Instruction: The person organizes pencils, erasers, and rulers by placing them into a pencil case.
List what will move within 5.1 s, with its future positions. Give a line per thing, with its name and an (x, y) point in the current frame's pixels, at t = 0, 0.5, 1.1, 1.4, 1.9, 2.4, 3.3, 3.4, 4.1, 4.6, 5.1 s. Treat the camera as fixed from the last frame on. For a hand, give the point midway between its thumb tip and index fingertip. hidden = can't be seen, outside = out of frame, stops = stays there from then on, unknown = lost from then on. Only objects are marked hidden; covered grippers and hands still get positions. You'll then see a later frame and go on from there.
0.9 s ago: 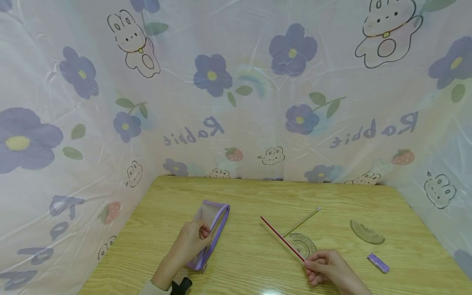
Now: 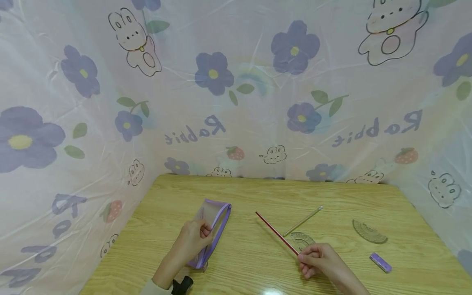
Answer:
red pencil: (278, 234) (273, 235) (268, 234) (264, 234) (258, 233) (252, 231) (247, 229) (247, 228) (244, 229) (242, 228) (239, 227)
right hand: (302, 262) (297, 262) (291, 260) (287, 260) (281, 258) (274, 256) (265, 252) (264, 252) (260, 254) (257, 253) (251, 250)

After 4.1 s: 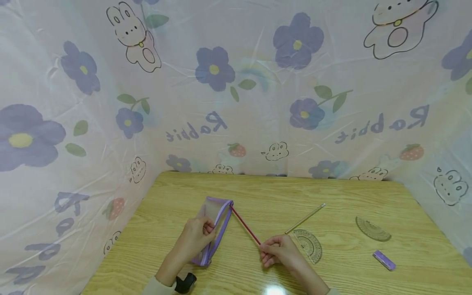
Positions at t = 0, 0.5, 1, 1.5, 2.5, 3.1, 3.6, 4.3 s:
red pencil: (246, 226) (244, 226) (241, 225) (238, 225) (232, 227) (230, 227) (227, 230) (226, 231)
right hand: (262, 251) (259, 250) (252, 248) (249, 248) (246, 248) (242, 248) stops

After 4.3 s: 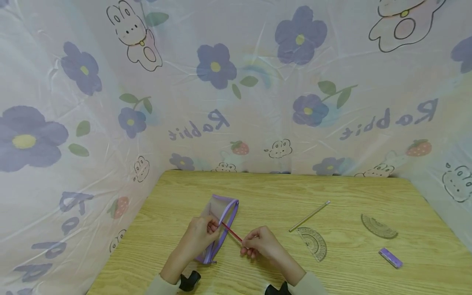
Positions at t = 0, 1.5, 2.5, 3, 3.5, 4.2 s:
right hand: (243, 246) (238, 242) (236, 242) (233, 240) (230, 239) (225, 240)

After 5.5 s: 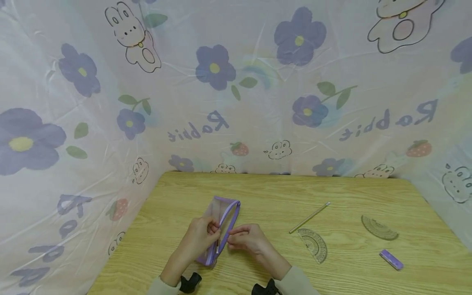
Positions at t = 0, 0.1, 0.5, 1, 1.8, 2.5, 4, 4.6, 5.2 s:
right hand: (231, 238) (232, 237) (235, 235) (245, 230) (259, 223) (276, 218) (315, 206) (326, 202) (333, 199)

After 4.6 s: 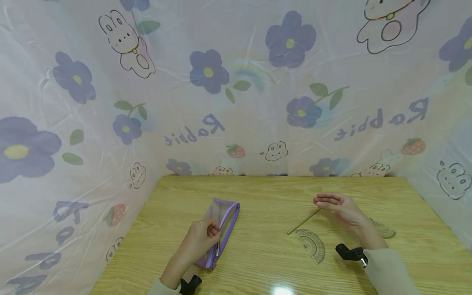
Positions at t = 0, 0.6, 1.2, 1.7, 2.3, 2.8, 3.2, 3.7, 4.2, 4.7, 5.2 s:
gold pencil: (307, 219) (307, 219) (307, 219) (307, 219) (309, 217) (307, 219) (305, 217) (303, 211) (302, 212) (301, 212) (302, 208)

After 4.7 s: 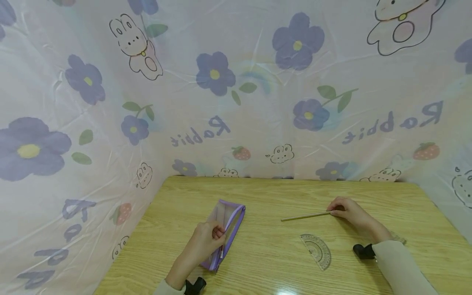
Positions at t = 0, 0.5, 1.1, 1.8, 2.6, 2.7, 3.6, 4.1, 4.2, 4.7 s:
right hand: (332, 213) (333, 212) (334, 216) (337, 217) (335, 222) (335, 223) (333, 228) (334, 234) (334, 235) (338, 240)

